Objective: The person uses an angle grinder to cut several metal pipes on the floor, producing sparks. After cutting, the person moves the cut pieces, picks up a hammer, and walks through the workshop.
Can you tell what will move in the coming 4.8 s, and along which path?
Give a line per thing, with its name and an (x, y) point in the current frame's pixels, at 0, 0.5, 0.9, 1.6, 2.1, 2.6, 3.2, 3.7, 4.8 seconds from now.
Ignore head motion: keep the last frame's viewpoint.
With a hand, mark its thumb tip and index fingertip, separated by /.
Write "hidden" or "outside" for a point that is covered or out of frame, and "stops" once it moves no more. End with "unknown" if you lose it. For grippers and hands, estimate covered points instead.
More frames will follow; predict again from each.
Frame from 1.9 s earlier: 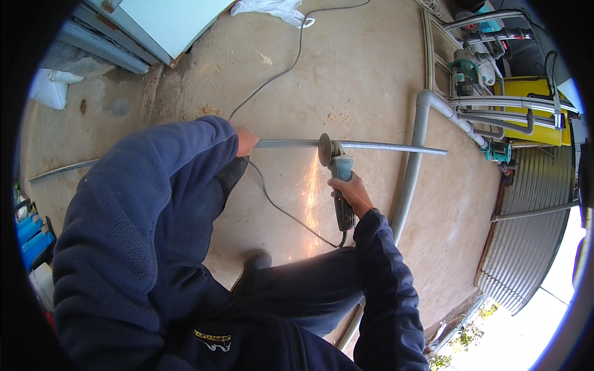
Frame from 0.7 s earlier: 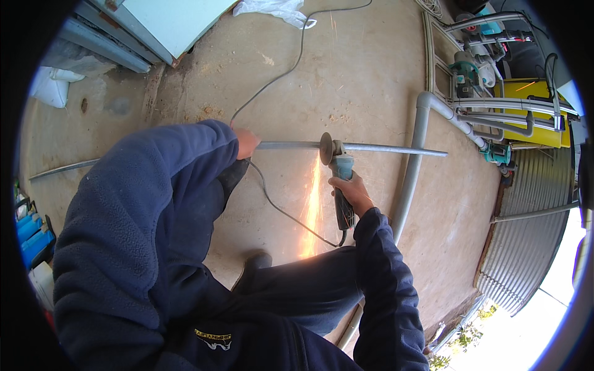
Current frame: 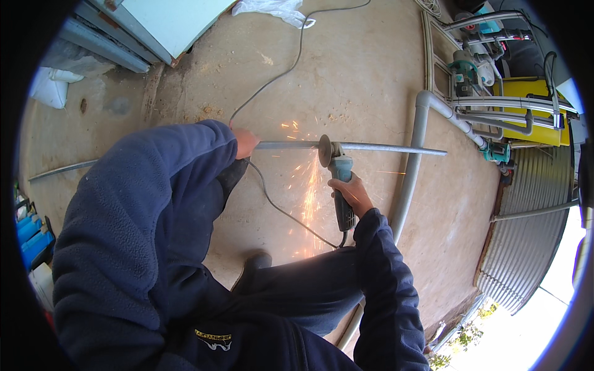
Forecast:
teal and black angle grinder: (341, 175) (341, 173) (342, 172) (342, 173) (341, 175) (363, 169) (388, 172) (380, 173) (367, 172)
long galvanized metal pipe: (271, 145) (270, 145) (270, 146) (270, 147) (270, 147) (268, 141) (272, 140) (293, 157) (284, 157)
left hand: (248, 151)/(252, 145) (247, 151)/(251, 145) (247, 151)/(251, 145) (247, 149)/(252, 146) (247, 150)/(252, 144) (249, 150)/(253, 138) (250, 155)/(240, 146) (282, 168)/(273, 159) (269, 168)/(265, 163)
right hand: (331, 182)/(336, 177) (331, 179)/(335, 176) (331, 178)/(335, 175) (331, 180)/(335, 175) (331, 180)/(335, 176) (354, 171)/(355, 172) (381, 172)/(373, 169) (371, 176)/(368, 169) (358, 173)/(355, 171)

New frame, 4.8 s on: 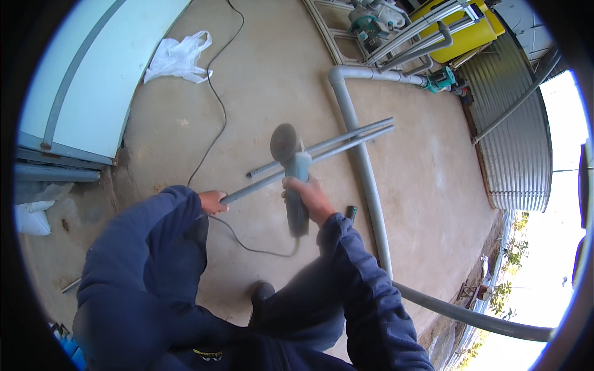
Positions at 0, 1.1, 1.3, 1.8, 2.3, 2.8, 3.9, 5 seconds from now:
teal and black angle grinder: (296, 173) (276, 191) (276, 196) (278, 199) (281, 198) stops
left hand: (227, 211)/(223, 208) (225, 210)/(216, 205) (222, 212)/(214, 208) (221, 211)/(211, 209) (225, 210)/(215, 208) stops
right hand: (286, 180)/(287, 178) (269, 202)/(274, 197) (268, 208)/(274, 201) (269, 210)/(275, 205) (274, 210)/(280, 204) stops

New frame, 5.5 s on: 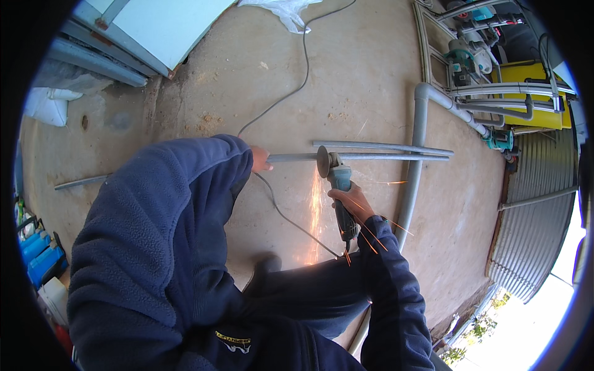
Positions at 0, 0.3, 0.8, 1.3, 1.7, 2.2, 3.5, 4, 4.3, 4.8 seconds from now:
left hand: (272, 169)/(261, 160) (273, 169)/(262, 161) (273, 169)/(263, 162) (272, 169)/(263, 161) (273, 169)/(263, 161) (273, 169)/(264, 162) (272, 168)/(263, 161) (272, 168)/(264, 160) (265, 167)/(263, 160) (260, 164)/(264, 155)

